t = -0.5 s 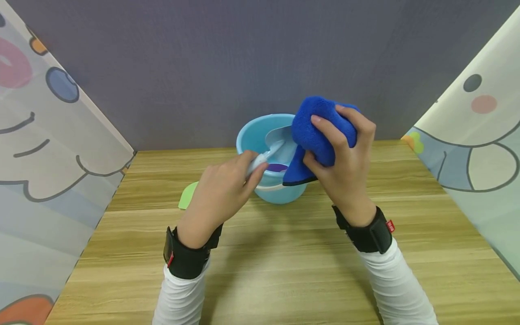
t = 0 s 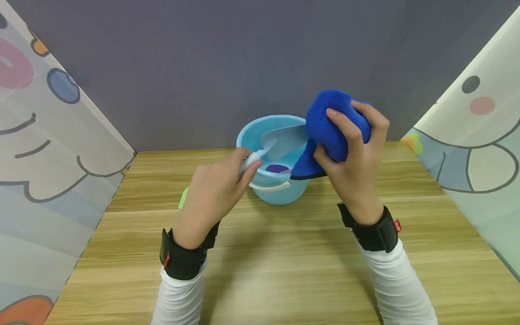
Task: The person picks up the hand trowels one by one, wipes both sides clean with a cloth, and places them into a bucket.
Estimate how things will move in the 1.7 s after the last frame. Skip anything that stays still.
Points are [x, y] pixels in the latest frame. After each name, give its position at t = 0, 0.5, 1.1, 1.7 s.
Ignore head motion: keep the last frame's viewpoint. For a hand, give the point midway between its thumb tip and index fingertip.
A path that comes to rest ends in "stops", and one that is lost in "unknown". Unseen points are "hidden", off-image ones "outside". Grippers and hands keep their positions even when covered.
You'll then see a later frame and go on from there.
blue fluffy cloth: [333, 128] [344, 124] [344, 124] [348, 126]
light blue plastic trowel: [264, 151] [262, 154] [254, 145] [250, 143]
left hand: [252, 162] [251, 161] [244, 152] [242, 151]
right hand: [329, 124] [340, 120] [342, 119] [343, 124]

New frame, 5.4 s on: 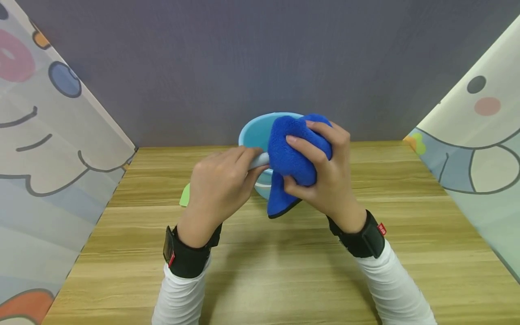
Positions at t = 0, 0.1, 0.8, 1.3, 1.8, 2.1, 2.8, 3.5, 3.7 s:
blue fluffy cloth: [297, 154] [297, 154] [307, 151] [315, 147] [323, 144] [331, 142] [336, 139] stops
right hand: [288, 155] [290, 155] [299, 150] [309, 145] [319, 141] [326, 139] [334, 135] stops

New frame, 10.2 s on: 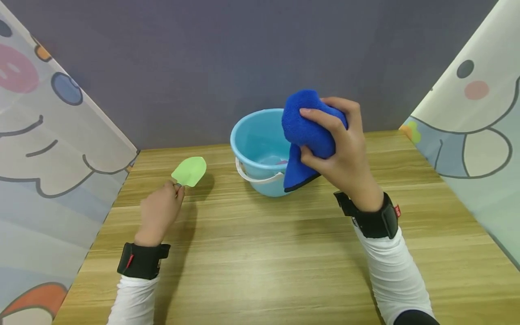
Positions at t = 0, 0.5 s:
green trowel with wooden handle: [180, 181] [181, 151]
left hand: [170, 196] [171, 162]

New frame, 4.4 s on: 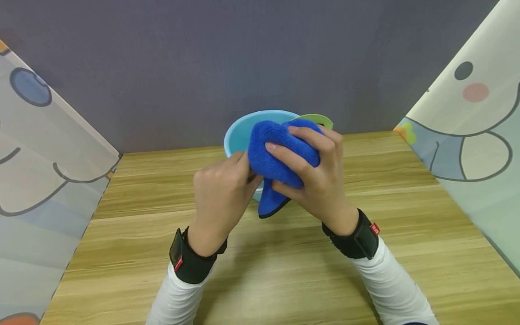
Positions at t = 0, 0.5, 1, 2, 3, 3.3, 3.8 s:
blue fluffy cloth: [282, 156] [288, 151] [302, 142] [310, 140] [331, 137] [337, 135] [331, 137]
green trowel with wooden handle: [304, 118] [307, 115] [266, 153] [269, 153] [265, 156] stops
left hand: [254, 169] [252, 165] [247, 162] [248, 163] [242, 162] [245, 161] [253, 163]
right hand: [268, 159] [277, 151] [294, 140] [304, 135] [325, 136] [333, 134] [328, 137]

